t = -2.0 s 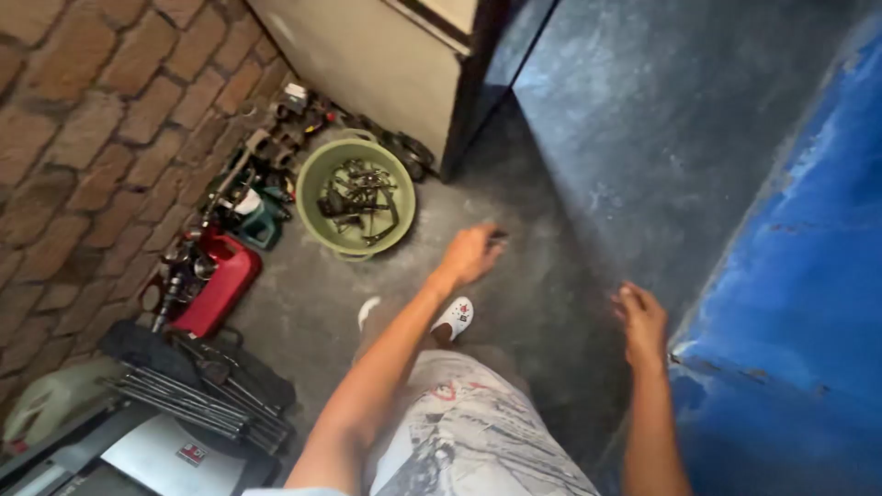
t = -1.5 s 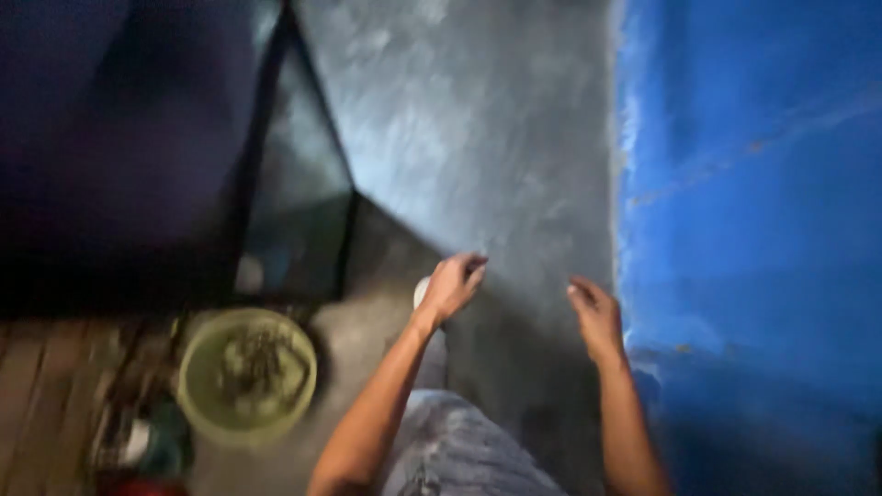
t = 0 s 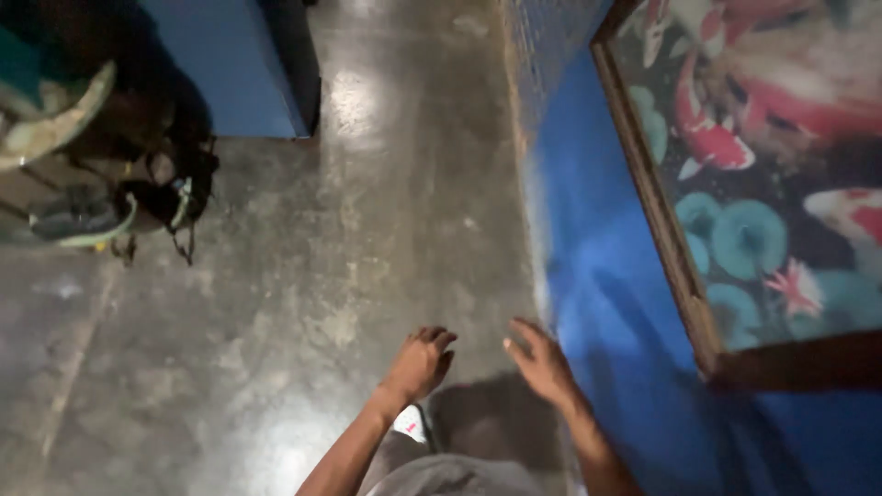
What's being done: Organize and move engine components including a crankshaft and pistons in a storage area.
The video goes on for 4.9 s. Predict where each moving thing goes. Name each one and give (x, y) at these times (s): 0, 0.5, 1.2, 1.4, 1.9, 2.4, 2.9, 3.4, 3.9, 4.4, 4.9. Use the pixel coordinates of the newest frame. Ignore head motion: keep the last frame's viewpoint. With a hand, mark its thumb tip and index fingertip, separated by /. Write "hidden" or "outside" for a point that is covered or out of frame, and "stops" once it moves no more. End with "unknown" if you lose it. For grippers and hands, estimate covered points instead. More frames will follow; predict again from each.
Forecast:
left hand: (449, 357)/(453, 338) (468, 190)/(471, 174) (439, 14)/(440, 4) outside outside outside outside outside outside outside outside
right hand: (507, 347)/(512, 325) (493, 160)/(499, 150) (459, 5)/outside outside outside outside outside outside outside outside outside

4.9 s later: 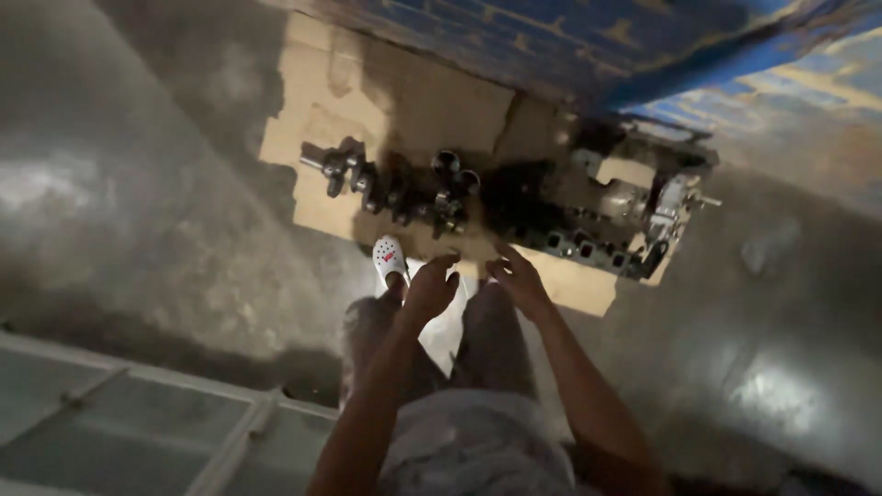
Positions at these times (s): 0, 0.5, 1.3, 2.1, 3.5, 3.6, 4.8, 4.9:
metal piston with connecting rod: (446, 167) (446, 167) (446, 170) (432, 237) (714, 468) (740, 471) outside outside
metal piston with connecting rod: (464, 185) (464, 185) (471, 181) (466, 262) outside outside outside outside
left hand: (459, 273)/(456, 254) (445, 232)/(443, 224) (454, 179)/(455, 176) (443, 250)/(437, 261) (718, 487)/(717, 463) (750, 490)/(748, 467) outside outside
right hand: (488, 264)/(497, 243) (469, 225)/(475, 214) (457, 189)/(457, 192) (474, 270)/(466, 270) outside outside outside outside

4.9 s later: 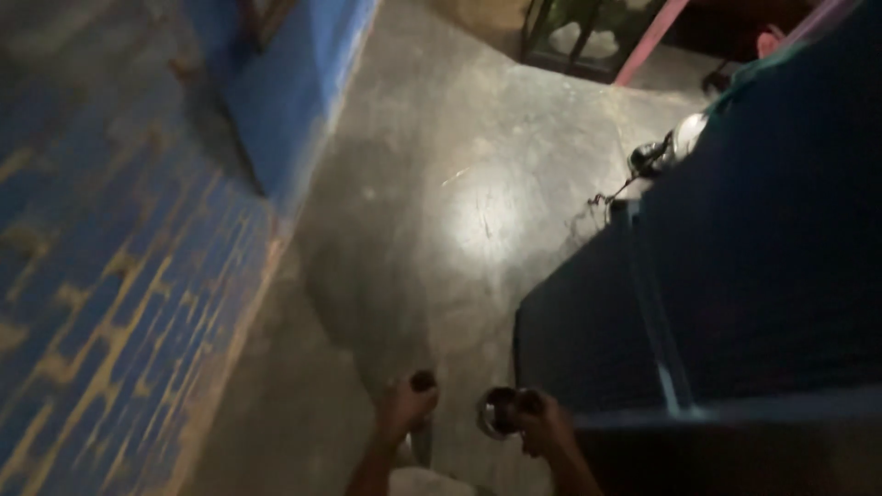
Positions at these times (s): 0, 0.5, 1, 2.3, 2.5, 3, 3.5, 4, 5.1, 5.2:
metal piston with connecting rod: (420, 390) (428, 211) (443, 84) outside outside outside outside outside outside outside
metal piston with connecting rod: (503, 411) (473, 220) (479, 77) outside outside outside outside outside outside outside
left hand: (437, 391)/(434, 394) (436, 212)/(430, 218) (451, 80)/(445, 89) outside outside outside outside outside outside outside
right hand: (513, 408)/(515, 401) (482, 216)/(481, 219) (482, 76)/(483, 77) outside outside outside outside outside outside outside

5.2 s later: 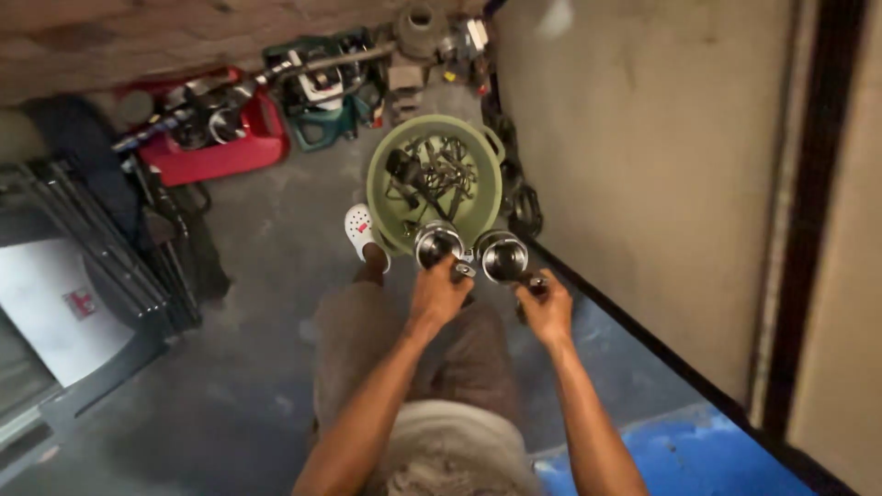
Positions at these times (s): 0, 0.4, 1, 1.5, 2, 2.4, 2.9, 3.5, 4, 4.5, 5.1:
metal piston with connecting rod: (442, 249) (438, 217) (455, 191) (451, 189) (444, 183) (431, 191) hidden hidden (431, 191) (431, 191) hidden
metal piston with connecting rod: (509, 262) (490, 238) (483, 211) (476, 206) (474, 207) (475, 213) (473, 212) (472, 205) (462, 212) (462, 212) hidden
left hand: (470, 280)/(458, 259) (454, 243)/(444, 228) (469, 211)/(462, 199) (466, 199)/(455, 185) (458, 188)/(452, 183) (463, 188)/(454, 183) unknown
right hand: (516, 286)/(527, 278) (491, 251)/(496, 249) (480, 222)/(484, 220) (475, 214)/(477, 210) (477, 206)/(479, 204) (481, 209)/(486, 215) (486, 198)/(490, 201) (495, 202)/(505, 198) (474, 262)/(481, 250) (516, 365)/(520, 349) outside/(663, 490)

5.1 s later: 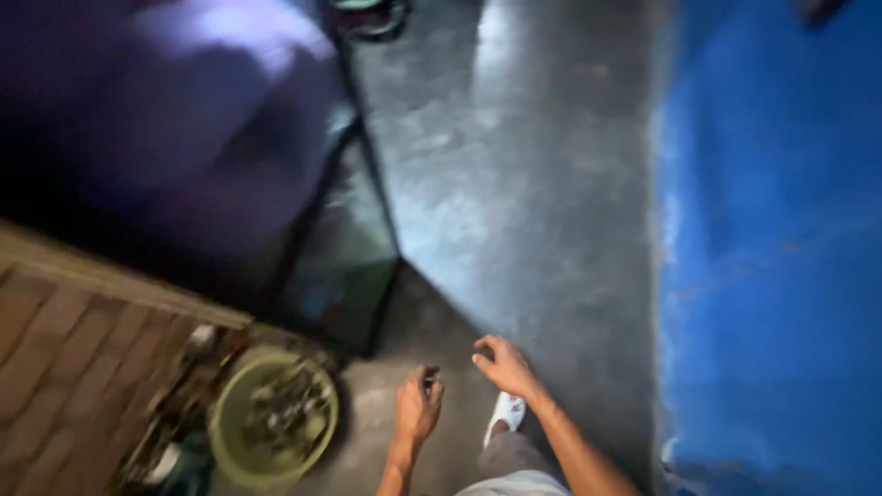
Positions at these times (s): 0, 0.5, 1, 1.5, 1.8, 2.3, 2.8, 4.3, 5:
left hand: (436, 381)/(434, 369) (581, 240)/(578, 232) (613, 110)/(613, 107) (603, 16)/(602, 15) outside outside outside outside outside
right hand: (475, 360)/(479, 347) (641, 255)/(640, 251) (672, 147)/(669, 145) (648, 50)/(649, 53) outside outside outside outside outside

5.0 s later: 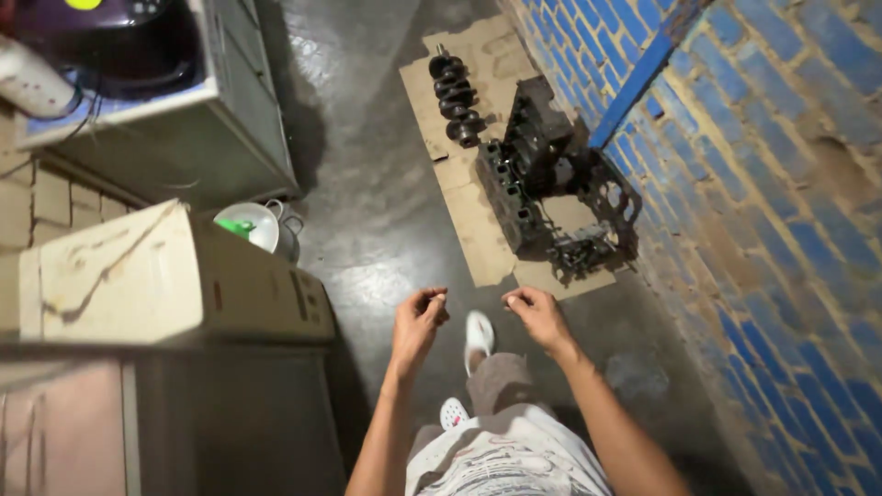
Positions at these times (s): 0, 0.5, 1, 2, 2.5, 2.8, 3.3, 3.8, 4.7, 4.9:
left hand: (440, 296)/(444, 291) (391, 130)/(396, 132) (380, 39)/(387, 42) outside (450, 24)/(447, 24) (451, 61)/(451, 64) (457, 75)/(454, 83) (461, 74)/(457, 80) (439, 55)/(437, 60) (442, 59)/(442, 68)
right hand: (511, 298)/(505, 299) (448, 141)/(444, 146) (408, 50)/(407, 56) outside/(451, 3) (466, 67)/(464, 73) (469, 99)/(466, 102) (455, 133)/(457, 134) (464, 113)/(467, 117) (479, 135)/(480, 139) (467, 147)/(470, 149)

